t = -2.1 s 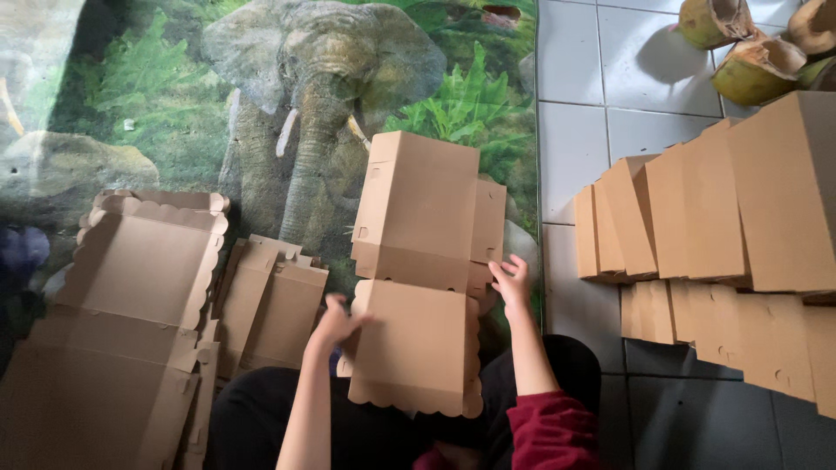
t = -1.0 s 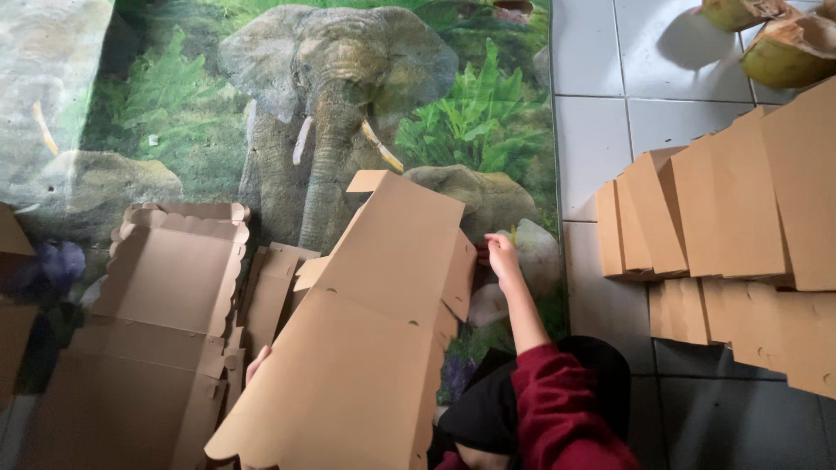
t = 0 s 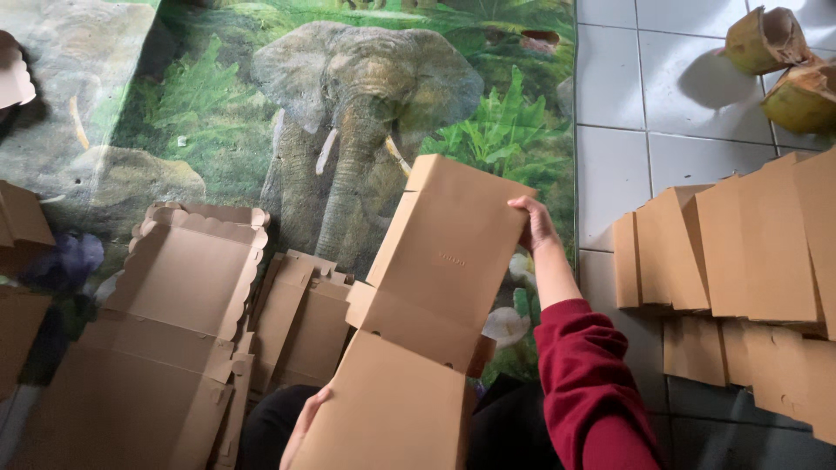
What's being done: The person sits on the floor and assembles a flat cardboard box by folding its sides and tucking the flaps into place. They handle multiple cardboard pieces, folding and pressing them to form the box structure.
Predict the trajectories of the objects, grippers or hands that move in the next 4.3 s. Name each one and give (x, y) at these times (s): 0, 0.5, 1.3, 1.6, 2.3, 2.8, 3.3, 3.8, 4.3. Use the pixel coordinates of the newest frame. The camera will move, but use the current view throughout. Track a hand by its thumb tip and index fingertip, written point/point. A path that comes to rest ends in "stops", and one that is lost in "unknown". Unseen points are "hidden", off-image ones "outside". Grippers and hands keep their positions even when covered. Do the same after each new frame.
scalloped brown cardboard box blank: (415, 326) (445, 318) (448, 296) (442, 299) (449, 303) (448, 266) (446, 262) (441, 264) (454, 276)
left hand: (328, 441)/(343, 425) (405, 386)/(400, 373) (393, 372)/(390, 338) (384, 374)/(387, 345) (410, 373)/(416, 356) (389, 313)/(410, 312) (532, 441)/(525, 432) unknown
right hand: (510, 205)/(506, 198) (512, 199)/(533, 175) (492, 351)/(525, 301) (502, 306)/(526, 279) (554, 296)/(546, 282) (513, 346)/(487, 319) (480, 325)/(457, 311) (508, 297)/(513, 284) (502, 332)/(503, 303)

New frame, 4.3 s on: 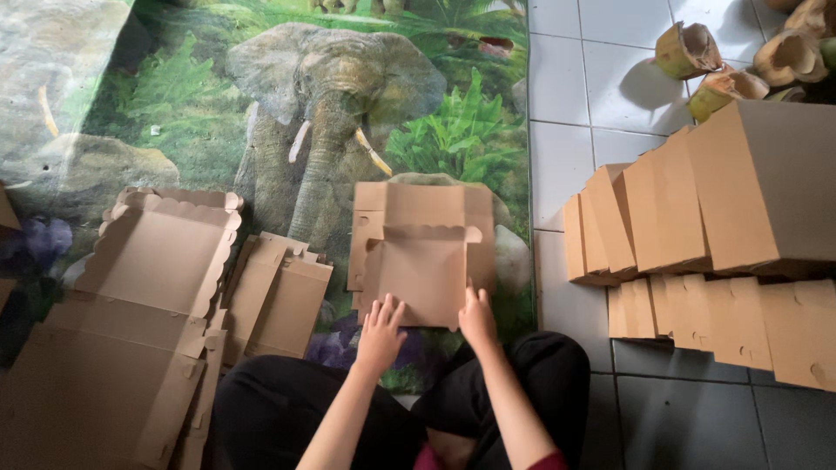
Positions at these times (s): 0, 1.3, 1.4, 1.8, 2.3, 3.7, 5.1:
left hand: (409, 333)/(406, 302) (414, 340)/(413, 304) (414, 340)/(413, 304) (408, 333)/(405, 303) (391, 327)/(381, 304) (427, 369)/(394, 310) (417, 362)/(379, 317)
right hand: (467, 306)/(468, 280) (431, 275)/(452, 249) (431, 285)/(451, 258) (427, 330)/(449, 303) (428, 342)/(449, 312) (390, 260)/(384, 237) (387, 317)/(382, 289)

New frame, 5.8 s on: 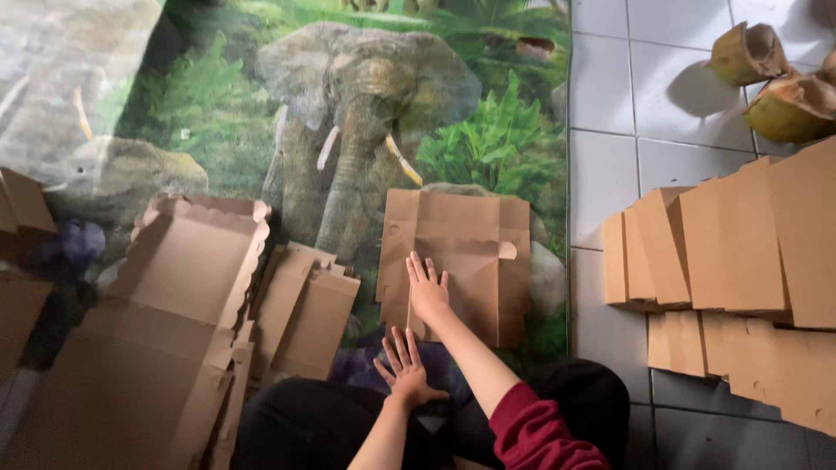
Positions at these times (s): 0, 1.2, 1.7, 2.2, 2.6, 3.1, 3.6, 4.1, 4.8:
scalloped brown cardboard box blank: (455, 268) (455, 263) (453, 267) (452, 263) (453, 265) (456, 269) (459, 272) (458, 274) (460, 292)
left hand: (452, 401)/(406, 332) (453, 398)/(407, 331) (453, 397)/(406, 331) (455, 395)/(407, 330) (456, 397)/(407, 331) (457, 395)/(405, 333) (459, 394)/(404, 333) (438, 354)/(406, 328) (406, 342)/(408, 318)
right hand: (423, 291)/(409, 260) (425, 268)/(412, 235) (536, 277)/(539, 255) (462, 277)/(483, 252) (463, 251)/(487, 231) (469, 276)/(488, 254) (470, 279)/(489, 257) (482, 281)/(489, 258) (515, 297)/(520, 282)

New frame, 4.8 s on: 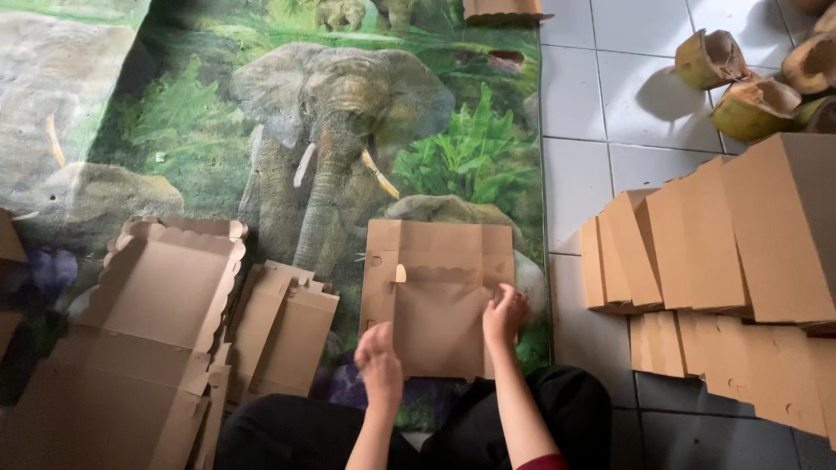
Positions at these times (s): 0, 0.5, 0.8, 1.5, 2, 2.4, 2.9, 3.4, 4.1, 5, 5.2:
left hand: (385, 352)/(386, 327) (431, 362)/(402, 321) (434, 366)/(402, 319) (432, 365)/(399, 320) (414, 356)/(401, 321) (400, 294)/(387, 287) (400, 300)/(378, 283) (414, 304)/(393, 277) (435, 334)/(427, 296) (413, 329)/(425, 295) (413, 329)/(425, 295)
right hand: (495, 302)/(499, 286) (467, 285)/(460, 267) (472, 281)/(468, 258) (437, 279)/(435, 256) (472, 285)/(467, 273) (479, 293)/(471, 291) (473, 330)/(466, 292) (474, 331)/(467, 294) (469, 333)/(465, 293) (438, 319)/(430, 295) (438, 319)/(429, 294)

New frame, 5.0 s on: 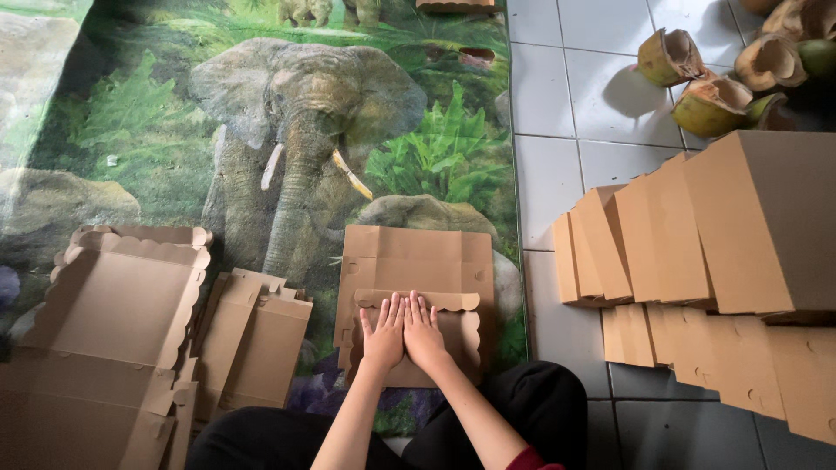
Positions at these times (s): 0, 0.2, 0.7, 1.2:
left hand: (391, 337)/(402, 301) (391, 337)/(402, 301) (399, 337)/(403, 301) (407, 340)/(401, 301)
right hand: (416, 325)/(407, 301) (416, 326)/(406, 301) (420, 330)/(408, 299) (439, 329)/(435, 294)

